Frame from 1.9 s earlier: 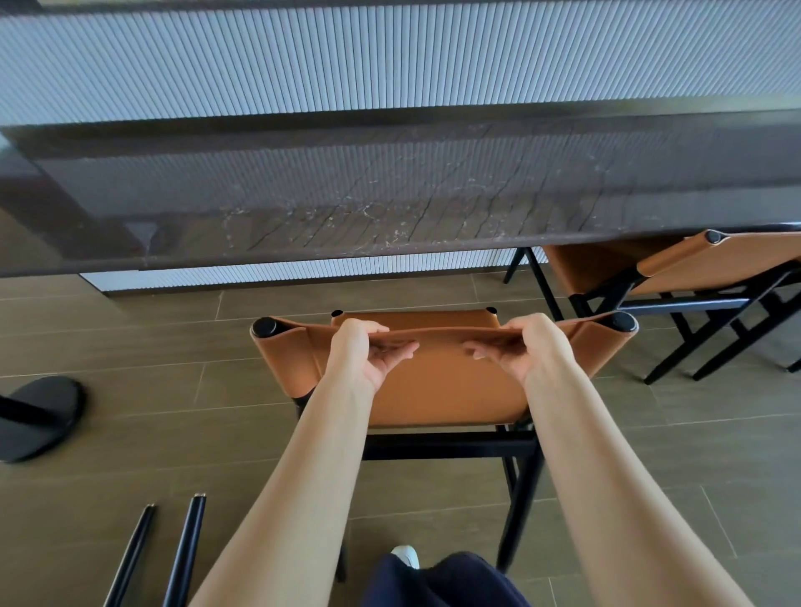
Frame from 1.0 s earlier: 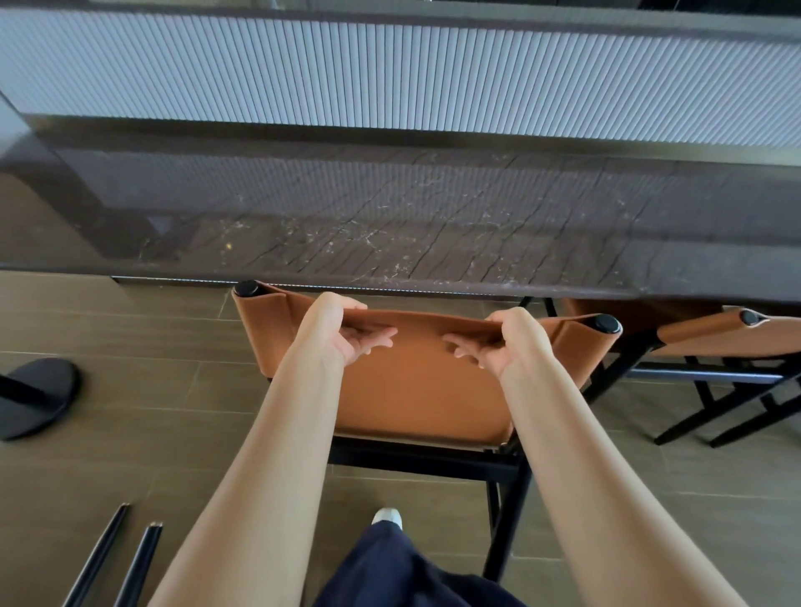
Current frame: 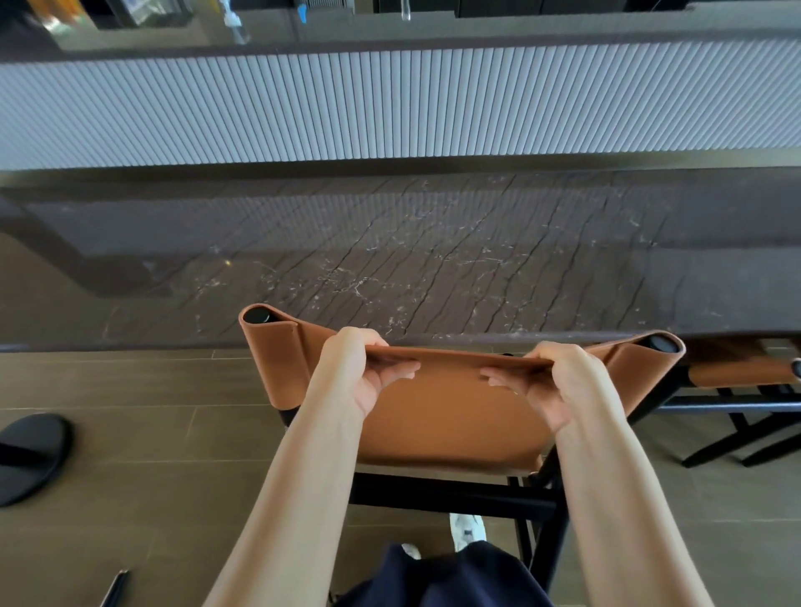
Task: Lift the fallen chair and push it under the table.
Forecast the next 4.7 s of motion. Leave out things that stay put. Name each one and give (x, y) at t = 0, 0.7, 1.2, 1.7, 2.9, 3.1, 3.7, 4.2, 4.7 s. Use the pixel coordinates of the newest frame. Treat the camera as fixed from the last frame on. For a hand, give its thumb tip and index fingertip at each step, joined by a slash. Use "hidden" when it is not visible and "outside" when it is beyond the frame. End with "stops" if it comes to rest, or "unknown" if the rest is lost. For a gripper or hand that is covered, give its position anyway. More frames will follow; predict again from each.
tan leather chair with black frame: (453, 413) (526, 327) (520, 329) (527, 363) (517, 382) (518, 369) (518, 358) (509, 376) (510, 380)
left hand: (390, 349)/(399, 340) (474, 291)/(474, 278) (469, 270)/(459, 283) (466, 295)/(462, 319) (472, 372)/(467, 358) (474, 361)/(470, 349) (475, 346)/(470, 331) (471, 371)/(465, 358) (475, 369)/(467, 360)
right hand: (515, 358)/(509, 350) (578, 294)/(581, 287) (573, 286)/(572, 293) (572, 327)/(574, 323) (576, 378)/(579, 362) (570, 361)/(577, 346) (565, 349)/(578, 335) (560, 371)/(573, 362) (558, 370)/(562, 367)

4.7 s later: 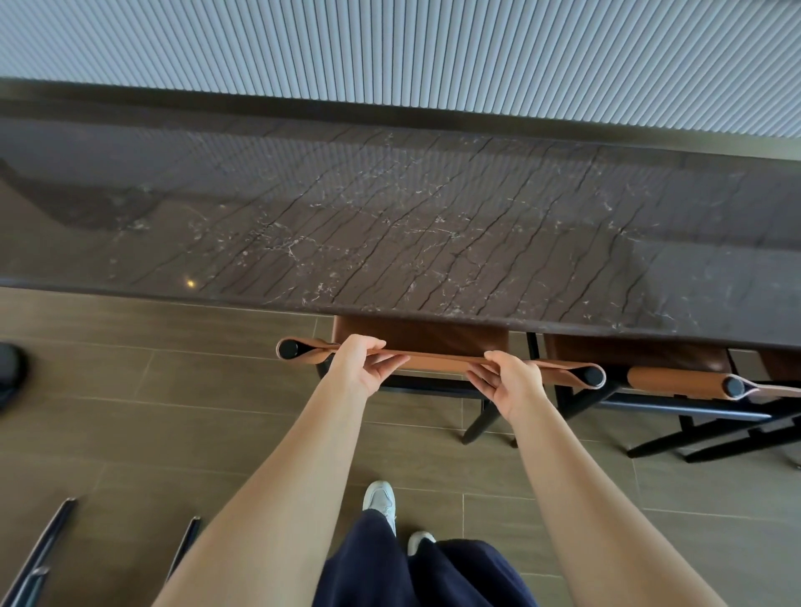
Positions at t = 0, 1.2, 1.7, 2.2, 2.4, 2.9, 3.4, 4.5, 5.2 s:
tan leather chair with black frame: (433, 363) (417, 394) stops
left hand: (389, 350)/(385, 338) outside outside unknown
right hand: (482, 358)/(488, 356) outside outside outside unknown

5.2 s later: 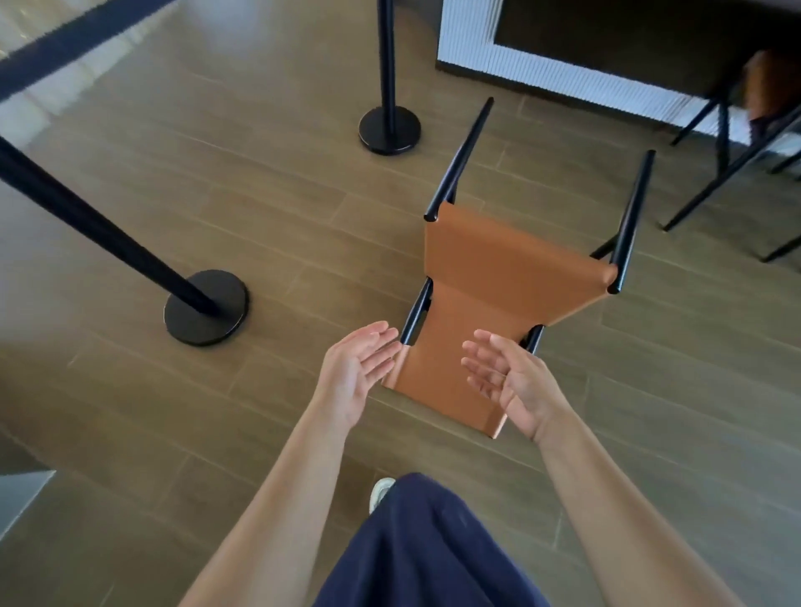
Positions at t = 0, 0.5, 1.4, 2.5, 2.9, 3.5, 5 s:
tan leather chair with black frame: (488, 300) (488, 300) (488, 300) (488, 300) (488, 300) (472, 328) (538, 219)
left hand: (378, 334)/(388, 326) (436, 366)/(438, 351) (438, 376)/(443, 367) (419, 399)/(437, 382) (412, 398)/(436, 382) (409, 395)/(435, 383) (466, 276)/(499, 268)
right hand: (488, 339)/(473, 336) (518, 376)/(509, 370) (461, 392)/(460, 386) (453, 413)/(457, 387) (451, 410)/(457, 388) (456, 413)/(456, 387) (544, 302)/(524, 282)

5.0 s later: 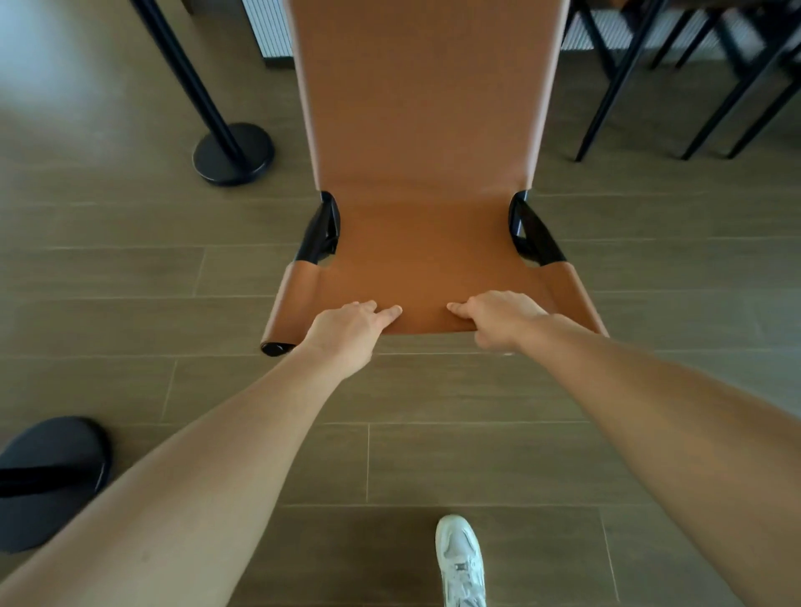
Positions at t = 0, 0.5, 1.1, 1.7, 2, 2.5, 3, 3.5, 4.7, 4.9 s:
tan leather chair with black frame: (425, 200) (434, 72) outside outside outside outside outside outside outside outside
left hand: (353, 327)/(400, 294) (337, 157)/(365, 130) (356, 36)/(368, 4) outside outside outside outside outside outside outside
right hand: (486, 321)/(445, 299) (528, 189)/(485, 137) (517, 19)/outside outside outside outside outside outside outside outside

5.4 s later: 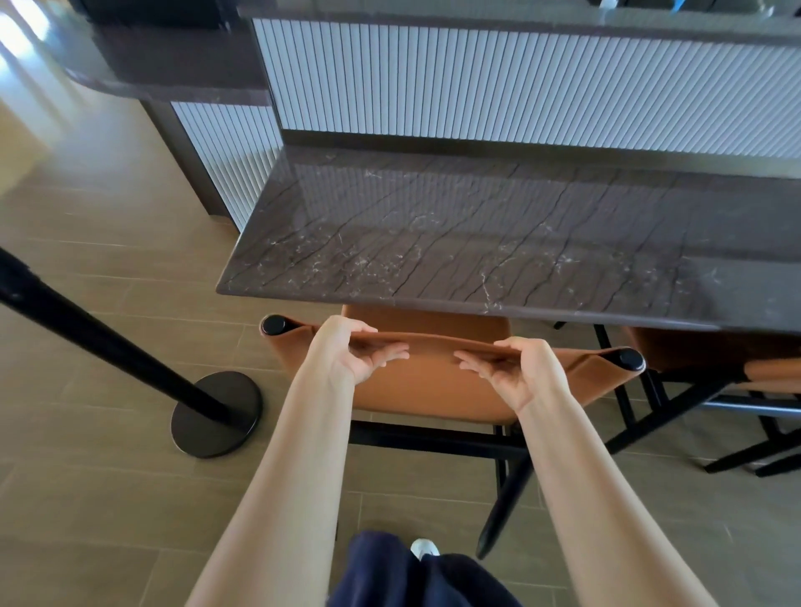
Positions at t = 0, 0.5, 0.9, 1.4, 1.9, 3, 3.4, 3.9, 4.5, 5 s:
tan leather chair with black frame: (432, 375) (439, 342) (442, 328) (445, 319) (438, 330) (431, 361) (429, 366) (427, 359) (429, 367) (423, 358)
left hand: (380, 339)/(382, 337) (387, 280)/(392, 278) (390, 263)/(394, 261) (391, 249)/(397, 247) (385, 282)/(387, 270) (384, 339)/(379, 325) (385, 342)/(383, 330) (386, 333)/(381, 319) (383, 335)/(383, 322) (385, 327)/(384, 322)
right hand: (491, 349)/(487, 345) (493, 291)/(493, 292) (492, 272)/(490, 272) (494, 260)/(490, 260) (486, 299)/(482, 291) (477, 351)/(478, 336) (477, 356)/(479, 340) (476, 344)/(479, 331) (474, 345)/(474, 333) (476, 329)/(478, 329)

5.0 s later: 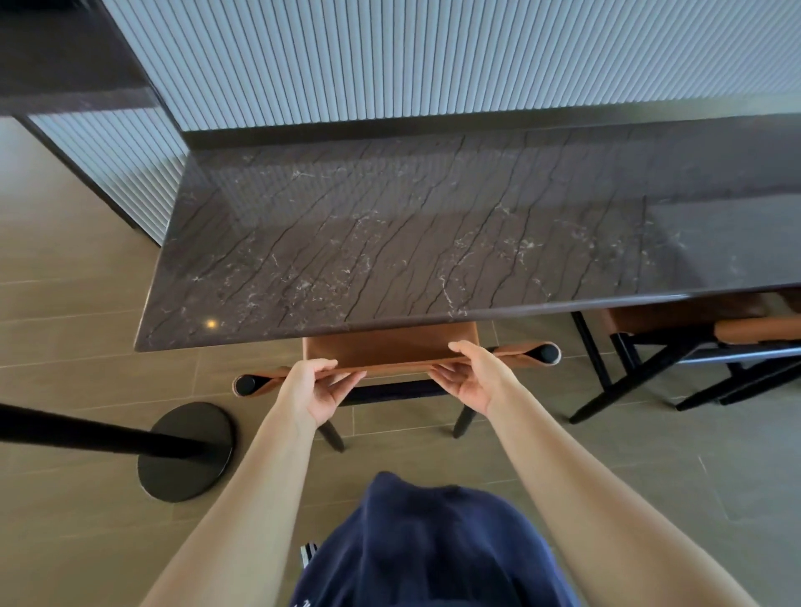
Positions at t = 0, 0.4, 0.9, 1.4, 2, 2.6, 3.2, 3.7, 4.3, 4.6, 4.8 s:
tan leather chair with black frame: (726, 329) (726, 329) (726, 329) (726, 329) (726, 329) (699, 338) (670, 348) (608, 351) (614, 347) (611, 354) (602, 349)
tan leather chair with black frame: (394, 364) (366, 363) stops
left hand: (340, 367)/(339, 358) (443, 376)/(434, 368) (682, 413)/(688, 405) outside outside outside outside/(787, 328) (736, 334)/(714, 327) (737, 334)/(722, 327) (736, 345)/(720, 338) (719, 336)/(698, 327)
right hand: (442, 352)/(444, 351) (582, 392)/(568, 383) outside/(790, 438) outside outside outside outside outside outside outside outside

